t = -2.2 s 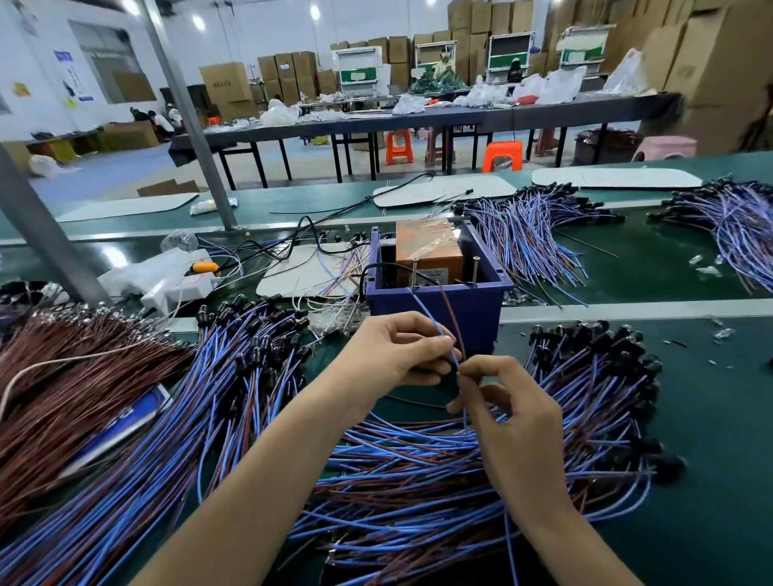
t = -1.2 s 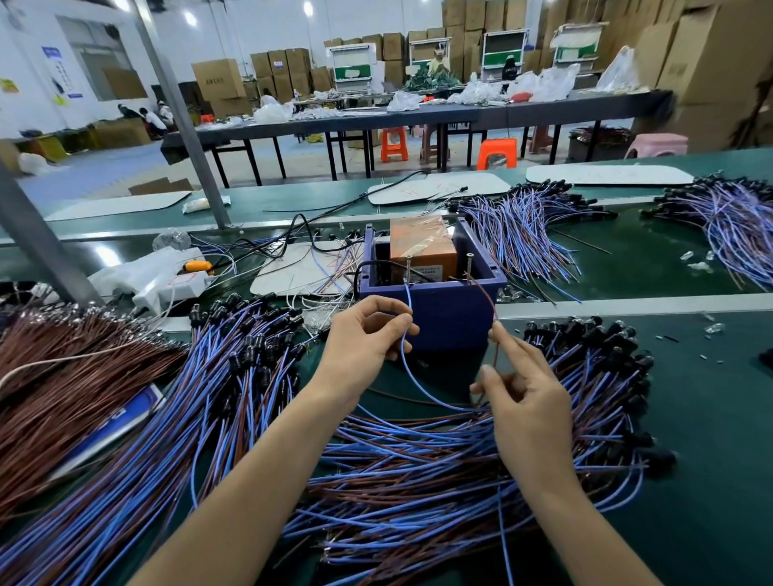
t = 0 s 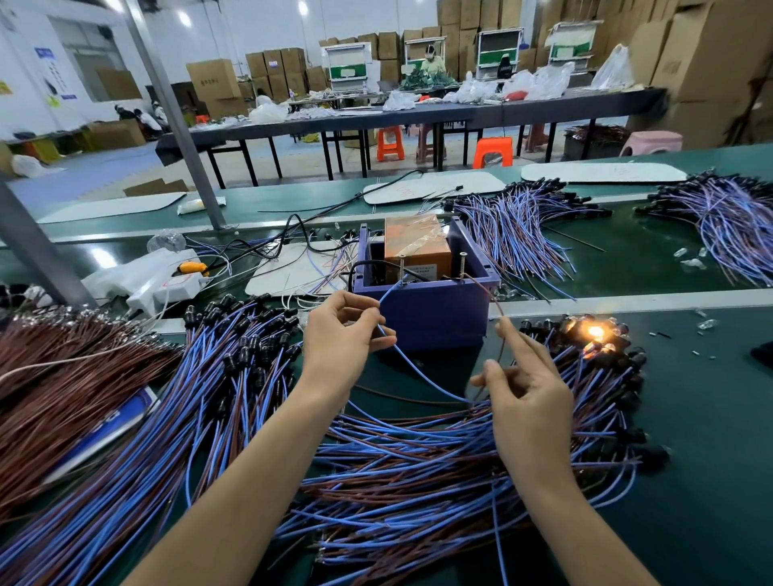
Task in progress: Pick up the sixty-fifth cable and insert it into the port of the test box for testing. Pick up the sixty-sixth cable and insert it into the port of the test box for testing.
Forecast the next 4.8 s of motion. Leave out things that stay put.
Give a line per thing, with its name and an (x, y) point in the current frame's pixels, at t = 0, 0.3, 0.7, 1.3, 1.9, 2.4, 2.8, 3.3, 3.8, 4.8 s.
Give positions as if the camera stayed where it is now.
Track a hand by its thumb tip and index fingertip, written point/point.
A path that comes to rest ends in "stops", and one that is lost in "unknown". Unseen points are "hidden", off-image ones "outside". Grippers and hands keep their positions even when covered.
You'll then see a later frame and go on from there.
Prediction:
blue and brown cable with black bulb socket: hidden hidden hidden (365, 407) (494, 362) (472, 364) (473, 378) (463, 408) (474, 401) (490, 389)
left hand: (372, 310)/(377, 310) (370, 311)/(376, 309) (316, 364)/(318, 364) (434, 348)/(437, 334) (378, 359)/(387, 374) (364, 316)/(372, 307) (394, 289)/(404, 291) (407, 320)/(404, 318) (406, 324)/(407, 319) (398, 327)/(397, 306)
right hand: (488, 361)/(506, 314) (486, 362)/(499, 313) (412, 432)/(384, 423) (405, 407)/(371, 398) (574, 338)/(598, 335) (496, 375)/(519, 344) (455, 366)/(444, 348) (488, 354)/(472, 344) (518, 356)/(497, 348) (516, 358)/(496, 347)

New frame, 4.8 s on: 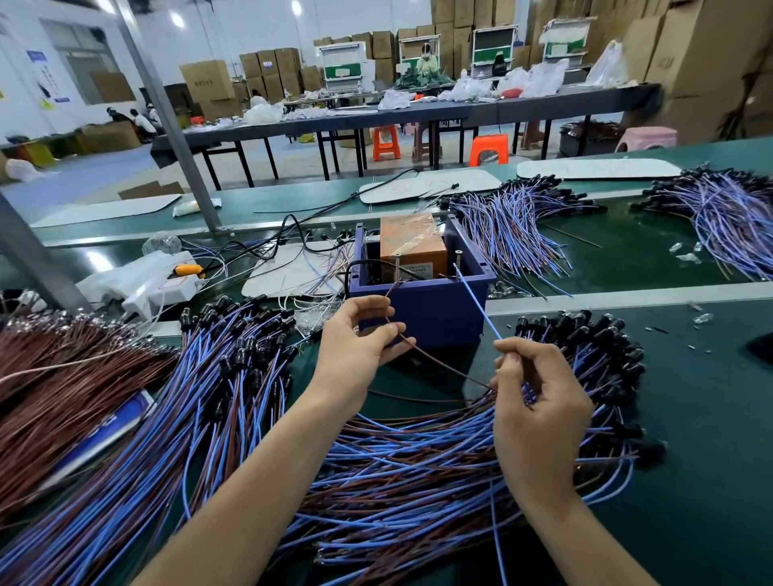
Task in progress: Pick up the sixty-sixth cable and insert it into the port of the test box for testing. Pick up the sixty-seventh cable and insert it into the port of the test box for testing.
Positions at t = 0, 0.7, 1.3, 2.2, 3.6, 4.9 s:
blue and brown cable with black bulb socket: (487, 387) (490, 382) (491, 382) (481, 407) hidden hidden
blue and brown cable with black bulb socket: hidden hidden hidden hidden (329, 356) (531, 345)
left hand: (395, 326)/(393, 305) (386, 320)/(384, 300) (387, 320)/(385, 298) (335, 317)/(351, 311) (298, 355)/(313, 346) (355, 342)/(360, 349)
right hand: (512, 355)/(493, 345) (516, 353)/(506, 334) (514, 353)/(505, 334) (505, 355)/(492, 337) (411, 424)/(403, 436) (557, 354)/(573, 301)

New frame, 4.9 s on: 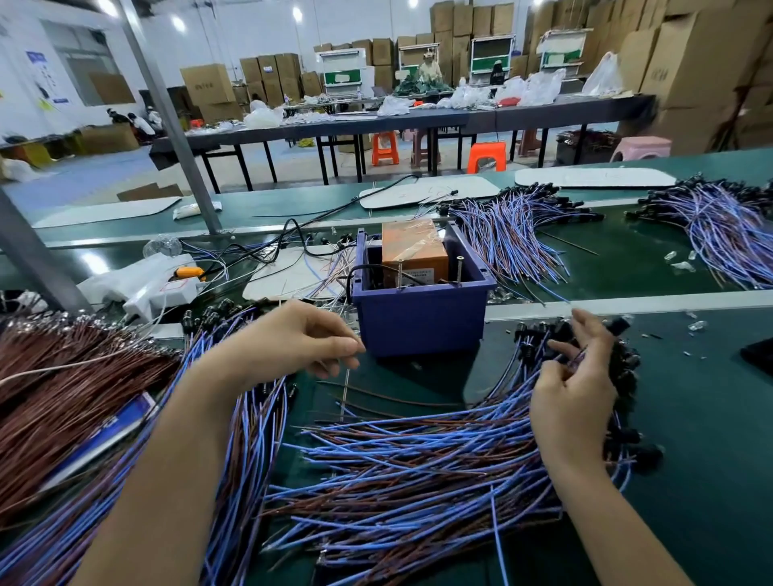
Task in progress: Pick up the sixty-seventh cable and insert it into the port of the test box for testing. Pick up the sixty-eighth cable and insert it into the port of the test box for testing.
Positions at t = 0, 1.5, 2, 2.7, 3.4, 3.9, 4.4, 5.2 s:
blue and brown cable with black bulb socket: (531, 350) (465, 417) (459, 434) (446, 424) (465, 430) (468, 429) (469, 429) (476, 431)
left hand: (358, 346)/(363, 353) (399, 309)/(395, 314) (414, 322)/(411, 325) (439, 340)/(441, 335) (410, 333)/(412, 321) (405, 334)/(406, 323) stops
right hand: (557, 360)/(572, 308) (540, 351)/(639, 289) (523, 357)/(540, 319) (439, 391)/(432, 328) (473, 363)/(468, 323) (469, 365)/(459, 326) (465, 364)/(454, 329) (485, 359)/(481, 323)

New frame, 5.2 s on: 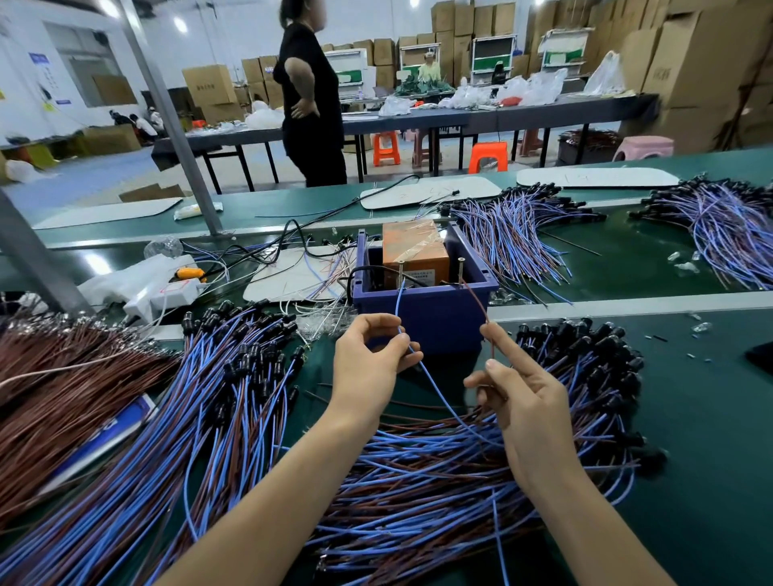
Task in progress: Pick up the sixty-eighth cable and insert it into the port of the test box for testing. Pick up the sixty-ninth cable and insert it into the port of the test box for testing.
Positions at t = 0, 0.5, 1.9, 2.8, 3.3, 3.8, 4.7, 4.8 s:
blue and brown cable with black bulb socket: hidden hidden hidden (357, 410) (498, 360) (468, 372) (479, 411) (483, 415)
left hand: (405, 334)/(405, 325) (406, 336)/(402, 329) (301, 361)/(299, 352) (414, 359)/(429, 340) (368, 379)/(384, 385) (359, 332)/(367, 328) (431, 337)/(424, 312) (440, 336)/(425, 295)
right hand: (486, 362)/(482, 325) (488, 361)/(483, 325) (395, 435)/(388, 458) (431, 395)/(416, 339) (546, 336)/(660, 313) (515, 386)/(520, 332) (441, 380)/(437, 354) (446, 377)/(438, 360)

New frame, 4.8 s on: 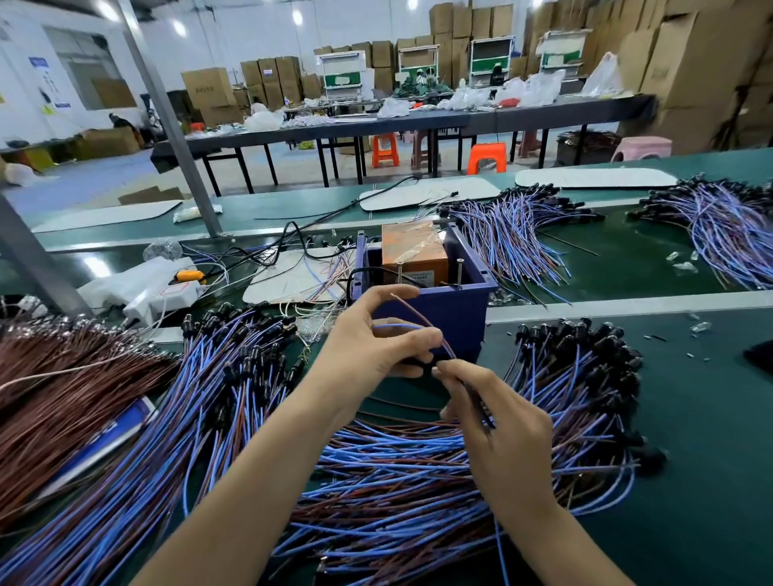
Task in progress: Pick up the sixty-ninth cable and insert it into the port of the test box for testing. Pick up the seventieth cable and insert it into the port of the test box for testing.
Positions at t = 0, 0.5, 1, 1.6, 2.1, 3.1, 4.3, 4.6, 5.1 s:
left hand: (439, 337)/(424, 296) (453, 336)/(430, 335) (447, 337)/(460, 327) (450, 352)/(448, 343) (409, 336)/(416, 325) (412, 338)/(423, 328) (303, 369)/(297, 351) (291, 382)/(303, 371) (411, 360)/(421, 351)
right hand: (445, 378)/(438, 361) (486, 364)/(467, 338) (479, 367)/(461, 341) (475, 363)/(467, 357) (492, 365)/(482, 336) (476, 385)/(460, 336) (438, 424)/(404, 424) (437, 422)/(403, 420) (419, 413)/(382, 400)

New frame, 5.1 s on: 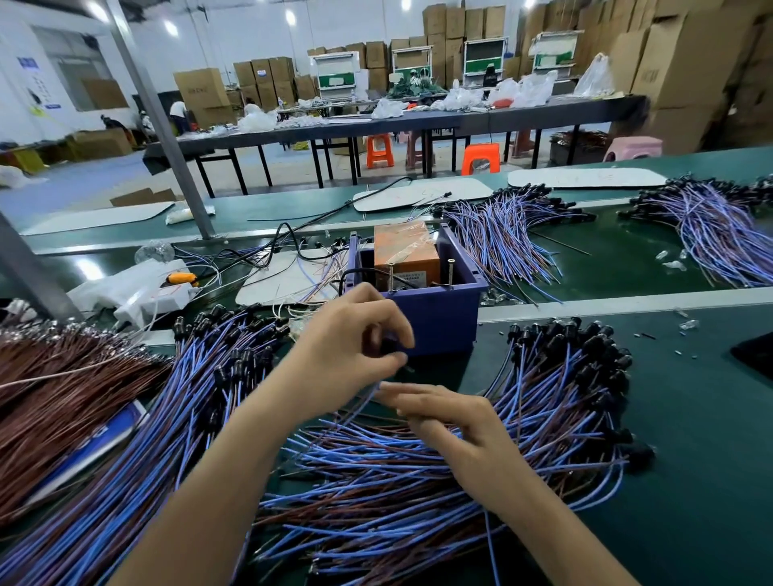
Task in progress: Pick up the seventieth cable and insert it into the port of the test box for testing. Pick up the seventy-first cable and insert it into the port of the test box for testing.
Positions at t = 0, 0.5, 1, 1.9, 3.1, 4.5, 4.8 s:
blue and brown cable with black bulb socket: (358, 407) (475, 348) (451, 420) (470, 393) (467, 396) hidden hidden
left hand: (402, 360)/(411, 351) (417, 362)/(430, 361) (382, 381)/(383, 390) (398, 321)/(397, 314) (393, 334)/(404, 317) (298, 367)/(300, 355) (288, 369)/(299, 352)
right hand: (411, 413)/(373, 400) (554, 349)/(543, 324) (503, 363)/(497, 356) (455, 370)/(443, 359) (475, 372)/(467, 336) (417, 409)/(398, 399) (419, 407)/(401, 399)

